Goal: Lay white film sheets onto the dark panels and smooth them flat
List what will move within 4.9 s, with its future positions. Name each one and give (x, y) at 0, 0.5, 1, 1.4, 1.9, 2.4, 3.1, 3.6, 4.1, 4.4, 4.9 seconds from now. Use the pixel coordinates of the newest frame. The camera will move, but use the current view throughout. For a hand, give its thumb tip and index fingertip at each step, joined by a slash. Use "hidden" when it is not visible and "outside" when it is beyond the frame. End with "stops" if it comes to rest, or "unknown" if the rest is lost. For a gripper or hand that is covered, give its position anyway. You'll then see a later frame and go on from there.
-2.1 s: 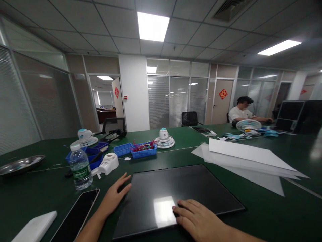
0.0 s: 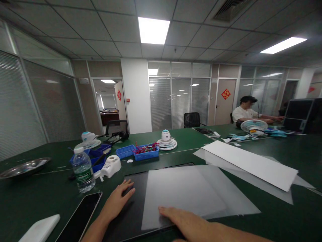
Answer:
opaque white film sheet: (247, 161) (247, 161) (247, 161) (249, 164) (198, 166) (163, 195) (163, 204) (163, 194) stops
translucent film sheet: (194, 194) (176, 197) (164, 200) (164, 200) (164, 200) (164, 200) hidden hidden hidden hidden hidden
translucent film sheet: hidden hidden hidden hidden (245, 173) (245, 173) (245, 173) (245, 173) (245, 173) (243, 174) (205, 186)
left hand: (134, 190)/(134, 184) (135, 192)/(134, 183) (132, 192)/(134, 186) (133, 193)/(134, 186) (134, 194)/(136, 187) (130, 194)/(129, 182) (123, 197)/(129, 183) (130, 194)/(133, 186) stops
right hand: outside/(158, 215) (188, 190)/(185, 183) (226, 164)/(227, 156) (234, 168)/(234, 169) (200, 181)/(200, 182) (195, 224)/(194, 222) (202, 177)/(200, 176) (205, 171)/(201, 168) (219, 169)/(220, 158) (219, 168)/(217, 169) (186, 216)/(177, 205)

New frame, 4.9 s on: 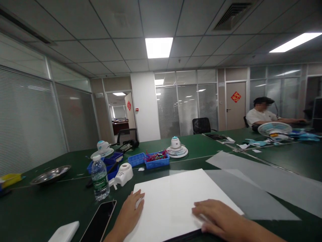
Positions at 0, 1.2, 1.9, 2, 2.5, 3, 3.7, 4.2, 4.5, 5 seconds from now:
translucent film sheet: (224, 195) (177, 203) (177, 202) (177, 202) (177, 202) hidden hidden hidden hidden hidden
translucent film sheet: (269, 177) (269, 177) (269, 177) (273, 177) (259, 181) (217, 193) (176, 204) (173, 206) stops
left hand: (143, 202)/(144, 196) (138, 205)/(144, 194) (140, 200)/(144, 196) (140, 200)/(143, 195) (141, 201)/(144, 197) (140, 195)/(141, 191) (131, 204)/(133, 191) (110, 214)/(102, 215) (118, 209)/(104, 202) (144, 208)/(138, 196)
right hand: (205, 229)/(195, 216) (220, 189)/(215, 182) (225, 182)/(220, 175) (232, 177)/(231, 170) (231, 175)/(233, 180) unknown

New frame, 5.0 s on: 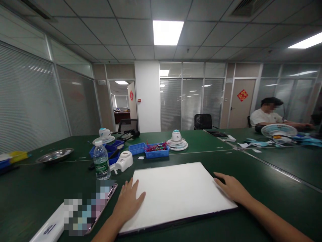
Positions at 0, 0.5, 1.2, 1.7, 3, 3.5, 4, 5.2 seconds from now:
dark flat panel: hidden (180, 194) (184, 188) (179, 180) (262, 178) (256, 183) (190, 209) (176, 196)
opaque white film sheet: (173, 193) (178, 186) (184, 179) (180, 174) hidden (239, 162) (253, 171) (253, 171)
translucent film sheet: (173, 193) (177, 185) (183, 179) (179, 174) hidden (241, 162) (259, 170) (190, 183)
left hand: (144, 192)/(138, 181) (144, 191)/(139, 180) (139, 191)/(145, 179) (140, 189)/(146, 178) (144, 187)/(145, 177) (142, 186)/(144, 178) (143, 182)/(146, 177) (139, 177)/(140, 172)
right hand: (216, 180)/(214, 174) (220, 178)/(215, 161) (228, 169)/(227, 172) (222, 181)/(223, 171) (270, 176)/(267, 171) (263, 184)/(255, 174) outside/(218, 227) (202, 201)/(199, 203)

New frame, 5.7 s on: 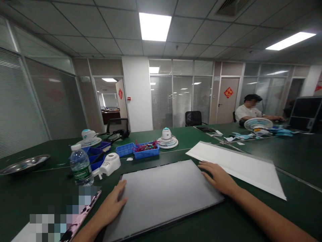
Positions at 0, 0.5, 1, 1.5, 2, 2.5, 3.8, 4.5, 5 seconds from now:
opaque white film sheet: (234, 165) (234, 165) (234, 165) (234, 165) (238, 168) (219, 164) (162, 196) stops
translucent film sheet: hidden hidden hidden hidden hidden (260, 178) (234, 168) (170, 194) (162, 196)
translucent film sheet: (234, 163) (237, 167) (170, 191) (162, 197) (162, 197) (162, 197) (162, 197) hidden hidden
left hand: (127, 197)/(125, 180) (128, 196)/(128, 185) (127, 189)/(127, 183) (124, 194)/(127, 183) (127, 194)/(127, 186) (127, 192)/(126, 187) (129, 196)/(129, 186) (125, 189)/(125, 182) (122, 196)/(126, 183)
right hand: (205, 176)/(200, 168) (222, 168)/(221, 169) unknown

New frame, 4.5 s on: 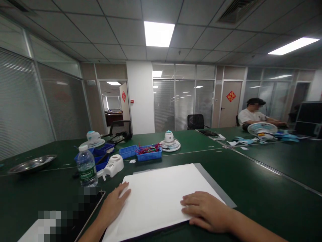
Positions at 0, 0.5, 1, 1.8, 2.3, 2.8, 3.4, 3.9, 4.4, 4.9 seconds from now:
dark flat panel: hidden hidden (169, 201) (171, 189) (170, 194) (190, 182) (242, 170) (244, 172) (209, 190) (166, 212)
opaque white film sheet: (164, 198) (164, 198) (167, 190) (170, 181) (169, 184) (185, 173) (217, 167) (237, 163) (243, 168) (243, 168)
translucent film sheet: (174, 196) (165, 198) (166, 190) (170, 181) (168, 184) (184, 172) (216, 167) (237, 163) (221, 155) (221, 155)
left hand: (129, 190)/(129, 184) (126, 197)/(130, 185) (131, 195)/(131, 185) (130, 200)/(133, 183) (129, 197)/(135, 184) (132, 194)/(130, 177) (131, 196)/(132, 182) (130, 196)/(131, 183) (130, 193)/(131, 182) (124, 187)/(128, 186)
right hand: (193, 227)/(181, 214) (207, 178)/(204, 177) (211, 177)/(205, 163) (216, 169)/(213, 172) (206, 190)/(199, 184) (220, 178)/(212, 173) (258, 169)/(250, 168) (256, 176)/(239, 167) unknown

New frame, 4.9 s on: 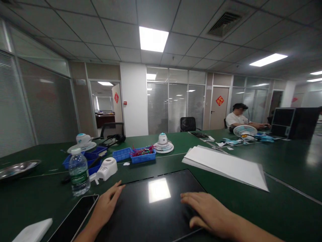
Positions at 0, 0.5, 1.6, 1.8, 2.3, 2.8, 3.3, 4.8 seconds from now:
dark flat panel: (161, 207) (160, 200) (160, 200) (160, 200) (160, 200) (160, 200) (160, 200) hidden
opaque white film sheet: (226, 163) (226, 163) (226, 163) (226, 163) (226, 163) (227, 169) (227, 169) (160, 198)
translucent film sheet: (226, 163) (224, 166) (166, 193) (161, 196) (156, 195) (158, 199) (158, 199) hidden
left hand: (121, 187)/(125, 186) (132, 200)/(129, 186) (127, 193)/(124, 184) (127, 197)/(123, 184) (123, 191)/(124, 188) (126, 195)/(127, 188) (126, 196)/(126, 189) (119, 197)/(125, 186)
right hand: (190, 221)/(182, 199) (210, 169)/(213, 165) (175, 229)/(165, 213) (178, 222)/(166, 203) (211, 172)/(215, 166) (211, 170)/(212, 173) (211, 167)/(212, 169) (212, 170)/(213, 171)

